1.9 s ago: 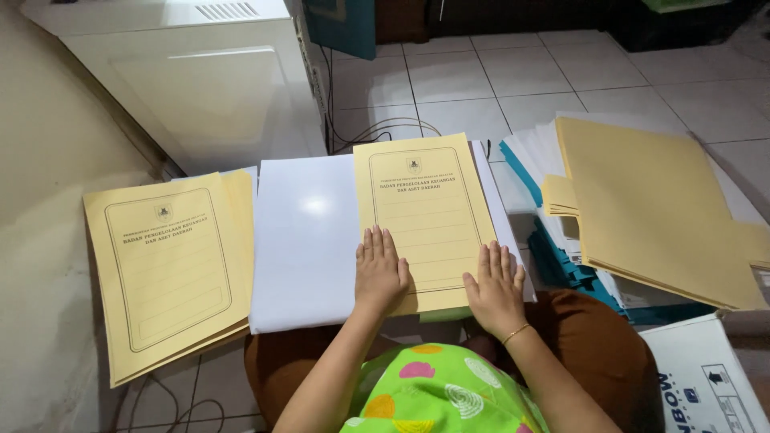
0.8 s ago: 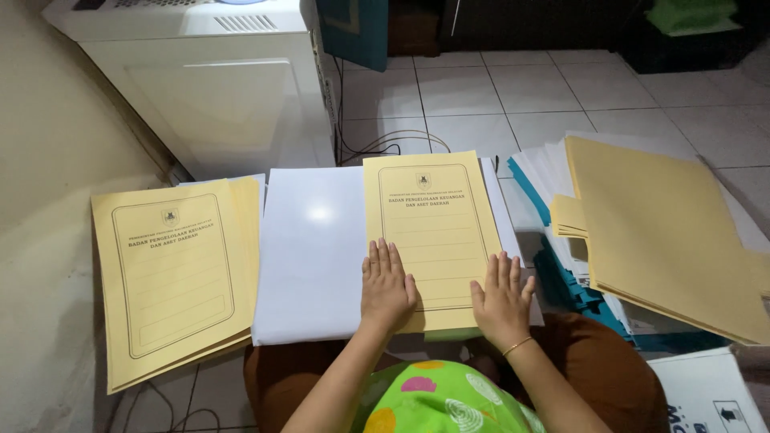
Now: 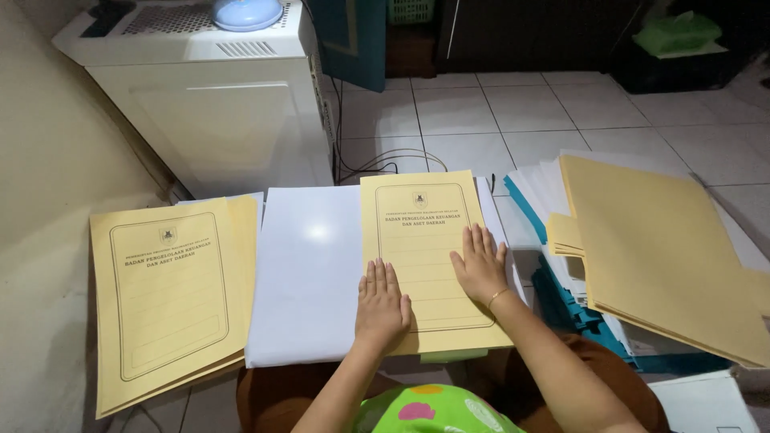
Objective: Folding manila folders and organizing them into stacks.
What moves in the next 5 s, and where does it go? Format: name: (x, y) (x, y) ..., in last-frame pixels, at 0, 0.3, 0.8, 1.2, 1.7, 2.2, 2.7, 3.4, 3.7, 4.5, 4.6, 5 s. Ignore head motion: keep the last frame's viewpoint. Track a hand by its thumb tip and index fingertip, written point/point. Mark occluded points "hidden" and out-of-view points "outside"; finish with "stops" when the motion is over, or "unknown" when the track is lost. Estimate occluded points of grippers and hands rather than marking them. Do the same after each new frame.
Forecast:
left hand: (405, 298)/(388, 268) (405, 298)/(384, 268) (411, 297)/(387, 267) (412, 296)/(389, 266) (415, 274)/(386, 249) (401, 201)/(375, 182) (426, 306)/(392, 277) (404, 282)/(376, 255) (394, 199)/(369, 180) (456, 330)/(433, 291) (475, 333)/(458, 292) (408, 316)/(381, 286)
right hand: (452, 253)/(466, 232) (440, 195)/(454, 177) (459, 302)/(477, 275) (425, 327)/(428, 295) (472, 295)/(485, 266) (472, 300)/(489, 267) (468, 294)/(486, 264) (468, 297)/(486, 266) (471, 302)/(492, 267) (468, 293)/(488, 263) stops

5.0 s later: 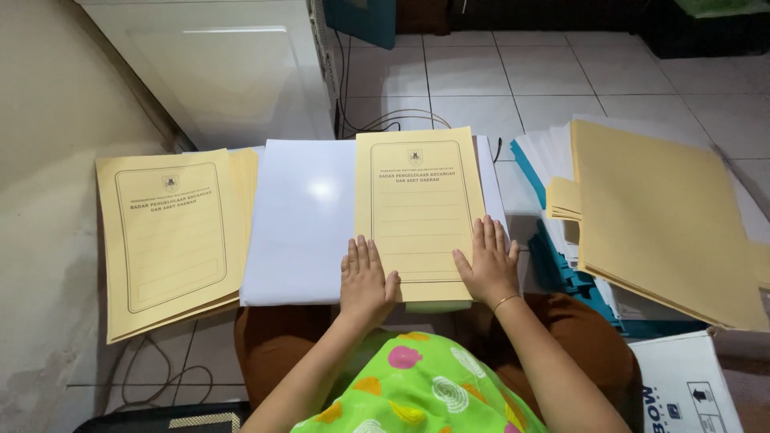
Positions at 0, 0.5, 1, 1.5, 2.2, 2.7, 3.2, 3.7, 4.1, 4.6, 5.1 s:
left hand: (395, 271)/(371, 242) (390, 155)/(367, 137) (396, 245)/(375, 218) (456, 278)/(443, 244) (397, 188)/(371, 166) (396, 196)/(372, 174) (443, 277)/(423, 243) (393, 258)/(370, 229) (391, 260)/(376, 232) (408, 271)/(397, 241) (387, 262)/(374, 232)
right hand: (456, 251)/(477, 223) (458, 259)/(482, 225) (455, 254)/(476, 226) (456, 253)/(476, 225) (458, 261)/(480, 228) (458, 257)/(480, 226) (453, 254)/(474, 226) (453, 253)/(476, 226) (404, 265)/(406, 237) (428, 258)/(436, 235) (439, 256)/(449, 233)

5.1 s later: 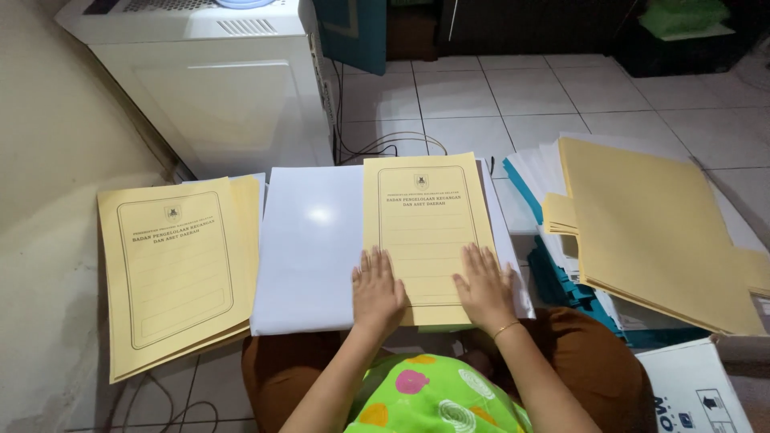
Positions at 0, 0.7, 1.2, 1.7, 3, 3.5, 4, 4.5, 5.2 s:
yellow manila folder: (431, 236) (429, 237) (413, 235) (188, 254) (178, 270) stops
yellow manila folder: (646, 226) (646, 226) (646, 226) (646, 226) (646, 226) (665, 208) (665, 202) (634, 176) (372, 229)
left hand: (402, 283)/(386, 254) (387, 295)/(376, 274) (352, 317)/(346, 300) (141, 362)/(137, 346) (394, 240)/(384, 225) (568, 218)/(551, 212) (555, 198)/(530, 195) (559, 174)/(555, 167) (425, 331)/(429, 332)
right hand: (452, 276)/(460, 252) (490, 289)/(494, 268) (496, 308)/(497, 291) (276, 292)/(278, 291) (522, 246)/(524, 233) (581, 241)/(607, 238) (598, 240)/(600, 235) (582, 259)/(589, 241) (530, 294)/(513, 278)

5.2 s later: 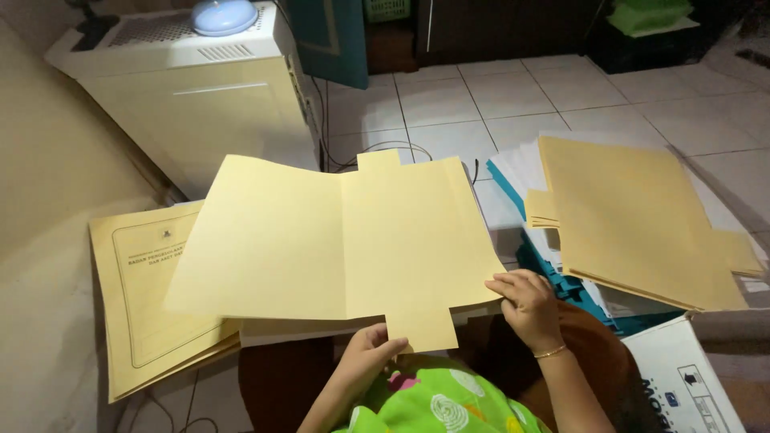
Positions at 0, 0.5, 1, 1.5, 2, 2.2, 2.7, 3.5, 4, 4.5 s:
yellow manila folder: (346, 244) (356, 257) stops
left hand: (403, 342)/(409, 343) (364, 280)/(342, 251) (364, 275)/(343, 252) stops
right hand: (507, 299)/(489, 284) (458, 343)/(452, 300) (370, 310)/(368, 283) (405, 289)/(418, 264) (421, 278)/(437, 255) (368, 293)/(374, 267) (389, 285)/(399, 261) (440, 206)/(459, 193) (436, 196)/(453, 184) (479, 286)/(512, 269)

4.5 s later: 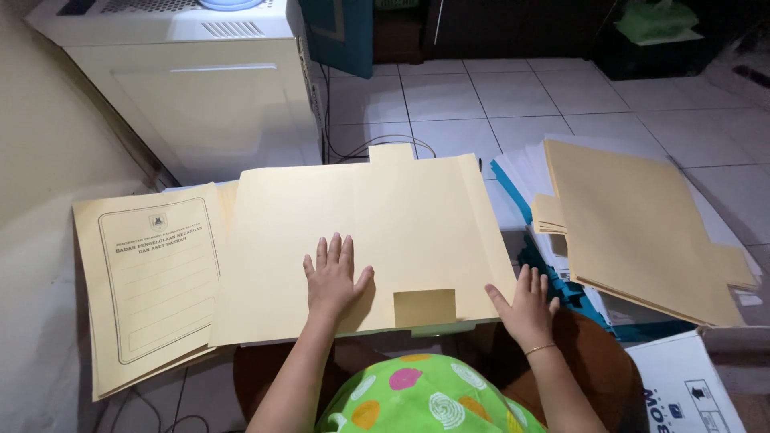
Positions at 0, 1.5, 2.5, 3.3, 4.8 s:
left hand: (371, 267)/(349, 240) (373, 269)/(351, 242) (376, 269)/(350, 242) (380, 263)/(360, 237) (382, 186)/(355, 166)
right hand: (489, 284)/(521, 268) (463, 292)/(491, 269) (436, 189)/(459, 179) (443, 216)/(464, 202) (457, 272)/(476, 242)

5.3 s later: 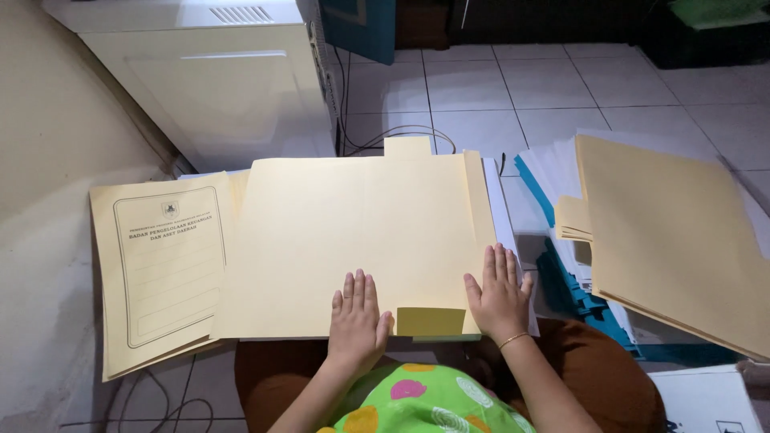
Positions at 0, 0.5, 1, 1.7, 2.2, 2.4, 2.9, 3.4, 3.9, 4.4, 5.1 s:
left hand: (388, 310)/(369, 277) (394, 188)/(368, 168) (390, 305)/(369, 270) (397, 172)/(375, 157) (400, 166)/(388, 163) (435, 172)/(413, 153) (412, 165)/(384, 153) (411, 167)/(384, 153) (406, 174)/(378, 157) (392, 247)/(358, 229) (226, 292)/(215, 288)

